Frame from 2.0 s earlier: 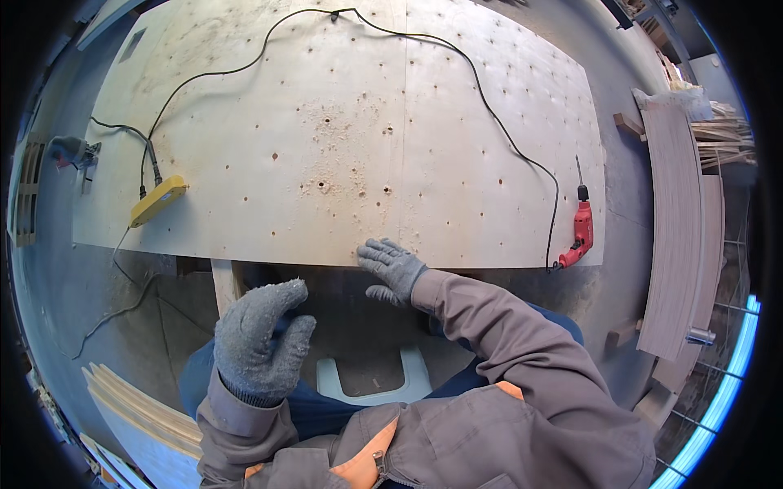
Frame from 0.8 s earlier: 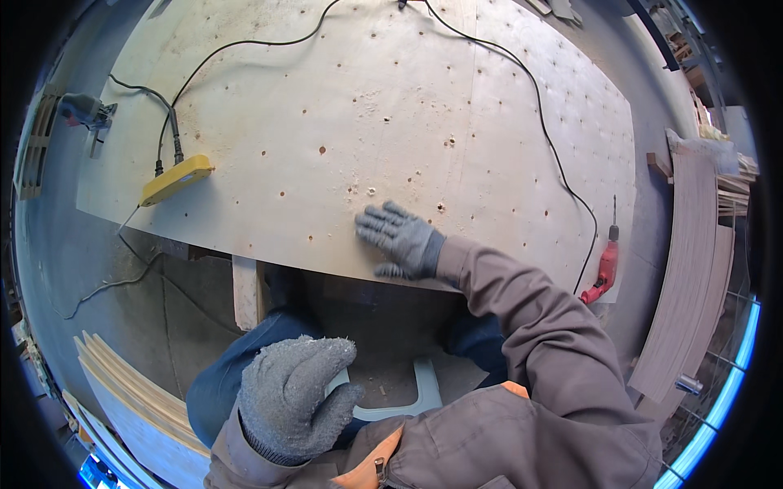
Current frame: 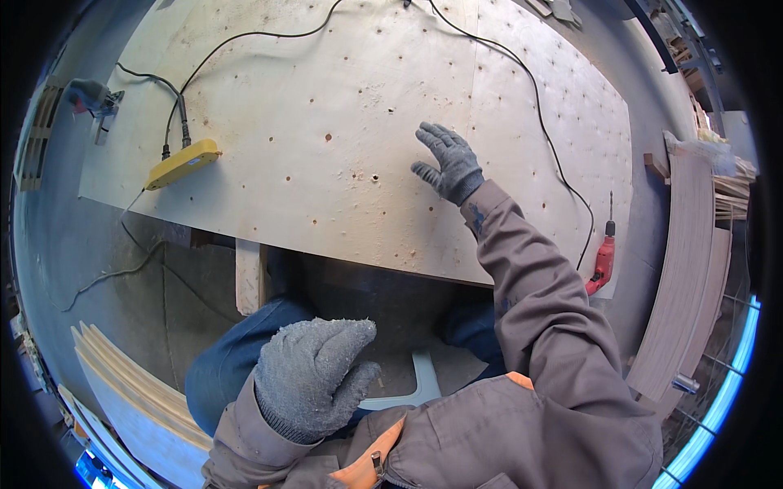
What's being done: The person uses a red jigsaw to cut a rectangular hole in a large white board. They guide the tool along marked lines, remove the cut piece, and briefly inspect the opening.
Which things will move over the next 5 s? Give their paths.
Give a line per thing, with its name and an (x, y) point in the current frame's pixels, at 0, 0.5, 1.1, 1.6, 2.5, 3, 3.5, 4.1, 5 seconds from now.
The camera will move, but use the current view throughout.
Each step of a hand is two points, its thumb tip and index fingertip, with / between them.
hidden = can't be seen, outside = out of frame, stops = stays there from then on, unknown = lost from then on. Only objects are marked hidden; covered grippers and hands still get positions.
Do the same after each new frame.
left hand: (367, 374)/(371, 330) (373, 377)/(379, 334) (384, 379)/(386, 335) (388, 379)/(392, 338) (391, 374)/(395, 339) (396, 379)/(400, 342) (393, 378)/(399, 339) (396, 347)/(389, 320) (396, 315)/(396, 279)
right hand: (415, 166)/(420, 132) (375, 306)/(360, 272) (363, 290)/(351, 258) (428, 201)/(442, 173) (382, 269)/(390, 243) (436, 217)/(453, 194) (487, 181)/(484, 163) (415, 331)/(407, 310) (403, 334)/(407, 311)

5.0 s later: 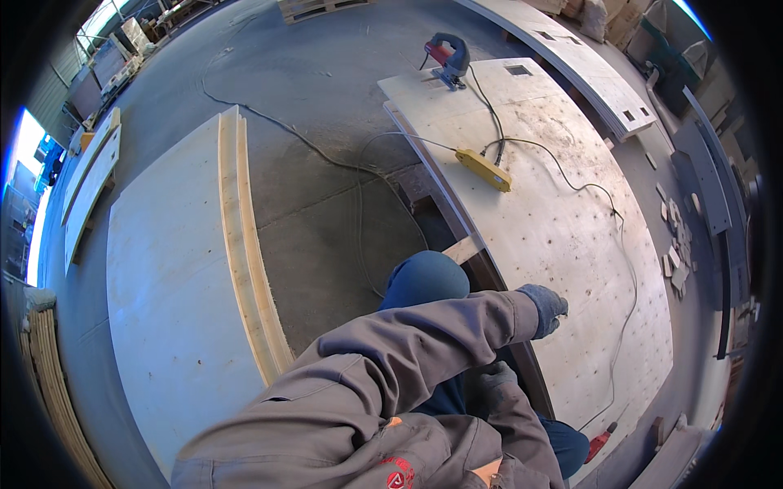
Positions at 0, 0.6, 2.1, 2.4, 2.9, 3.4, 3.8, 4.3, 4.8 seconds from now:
left hand: (551, 324)/(558, 312) (546, 332)/(554, 319) (536, 329)/(539, 315) (535, 332)/(537, 318) (527, 325)/(530, 313) (531, 321)/(533, 311) (547, 331)/(554, 321) (561, 312)/(560, 299) (551, 281)/(554, 261)
right hand: (470, 379)/(480, 370) (461, 355)/(470, 347) (463, 376)/(469, 368) (459, 378)/(464, 365) (459, 378)/(463, 367) (465, 376)/(470, 368) (482, 377)/(488, 370) (496, 367)/(503, 362) (534, 358)/(545, 346)

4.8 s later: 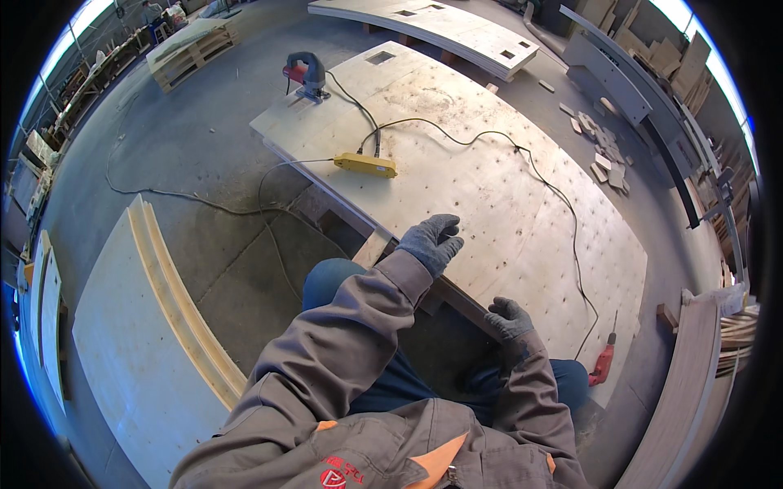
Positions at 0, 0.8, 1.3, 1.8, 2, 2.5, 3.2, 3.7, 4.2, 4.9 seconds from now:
red and grey jigsaw: (305, 75) (305, 75) (305, 75) (305, 75) (305, 75) (305, 75) (290, 86) (248, 117) (255, 187) (368, 263)
left hand: (457, 242)/(453, 222) (287, 183)/(290, 165) (200, 161)/(193, 137) (264, 137)/(254, 111) (293, 122)/(285, 95) (298, 73)/(314, 50) (272, 77)/(278, 71) (227, 111)/(227, 98) (229, 180)/(229, 156) (350, 272)/(356, 246)
right hand: (484, 317)/(492, 300) (465, 296)/(463, 278) (496, 306)/(493, 291) (470, 262)/(472, 253) (438, 237)/(445, 228) (423, 226)/(428, 220) (428, 231)/(432, 222) (451, 224)/(453, 213) (490, 309)/(494, 295) (406, 261)/(390, 281)

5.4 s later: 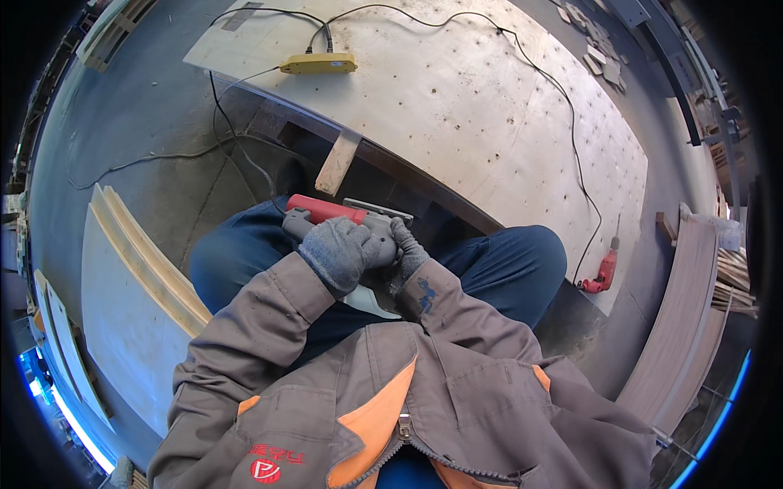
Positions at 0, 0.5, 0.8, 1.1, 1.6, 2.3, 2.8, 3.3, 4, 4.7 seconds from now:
red and grey jigsaw: (349, 229) (350, 209) (354, 203) (342, 209) (367, 172) (360, 159) (344, 150) (385, 157) (516, 248) (567, 288)
black jigsaw power cord: (217, 101) (217, 101) (217, 101) (217, 101) (217, 101) (198, 120) (188, 85) (229, 35) hidden (224, 134)
left hand: (364, 262)/(375, 246) (378, 271)/(392, 260) (387, 267)/(395, 258) (370, 275)/(384, 259) (211, 137)/(215, 142) (191, 105)/(195, 105) (174, 66)/(174, 64) (224, 7)/outside unknown
right hand: (394, 215)/(366, 229) (408, 211)/(376, 205) (421, 211)/(386, 199) (399, 224)/(371, 215) (385, 182)/(368, 168) (386, 135)/(376, 151) (365, 124)/(357, 143) (417, 142)/(404, 155) (577, 323)/(542, 281) (598, 359)/(584, 317)

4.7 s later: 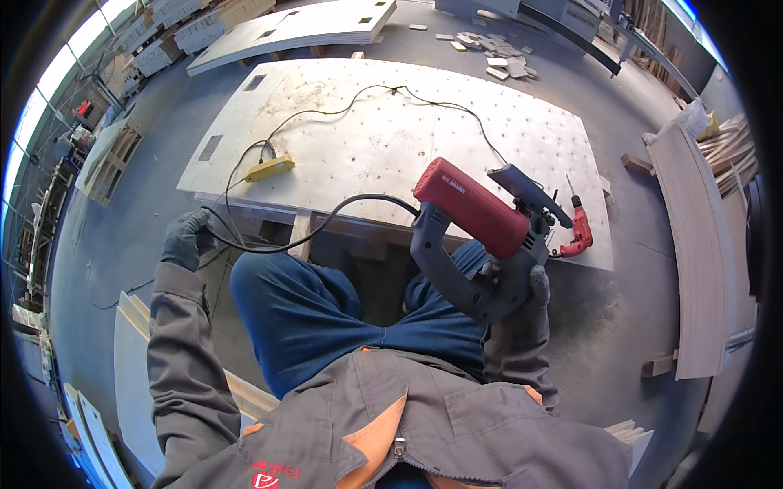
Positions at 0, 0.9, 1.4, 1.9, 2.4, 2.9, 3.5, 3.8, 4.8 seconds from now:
red and grey jigsaw: (481, 236) (475, 227) (486, 241) (479, 249) (445, 256) (419, 196) (422, 201) (426, 197) (427, 197)
black jigsaw power cord: (214, 232) (333, 222) (313, 222) (273, 204) stops
left hand: (202, 212)/(205, 219) (353, 233)/(349, 228) (383, 258)/(378, 259) (448, 293)/(460, 250) (428, 299)/(432, 284) (426, 225)/(421, 218) (440, 225)/(434, 223) (449, 220)/(441, 214) (447, 219)/(440, 217)
right hand: (541, 272)/(505, 247) (531, 252)/(506, 241) (529, 266)/(511, 252) (510, 263)/(502, 245) (483, 252)/(472, 244) (439, 214)/(437, 219) (427, 209)/(438, 207) (438, 200)/(444, 196) (434, 206)/(444, 203)

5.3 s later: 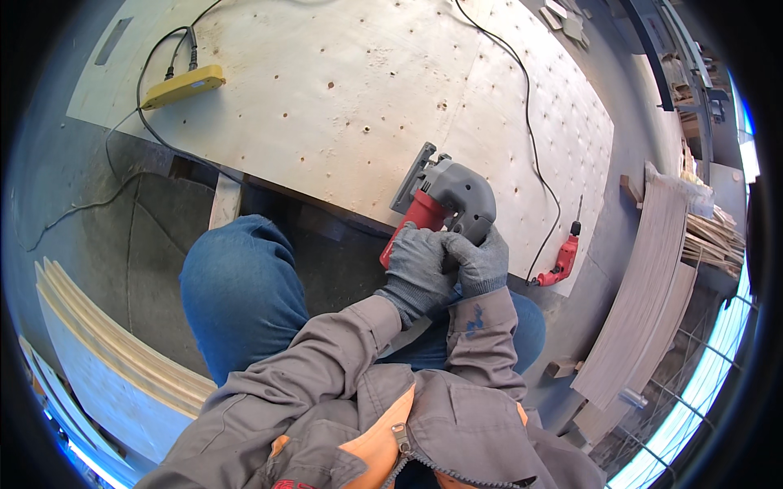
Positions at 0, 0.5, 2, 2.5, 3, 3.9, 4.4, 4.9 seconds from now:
red and grey jigsaw: (440, 208) (435, 190) stops
left hand: (457, 265)/(451, 253) (454, 233)/(439, 219) (394, 200)/(413, 164) (402, 204)/(415, 165) (401, 206)/(414, 163) (399, 207)/(412, 167) (401, 204)/(414, 164) (397, 197)/(413, 168)
right hand: (447, 236)/(457, 225) (446, 193)/(452, 190) (445, 203)/(442, 199) (443, 211)/(437, 209) (441, 207)/(440, 195) (444, 207)/(441, 201) (451, 203)/(444, 195) (451, 201)/(444, 196)

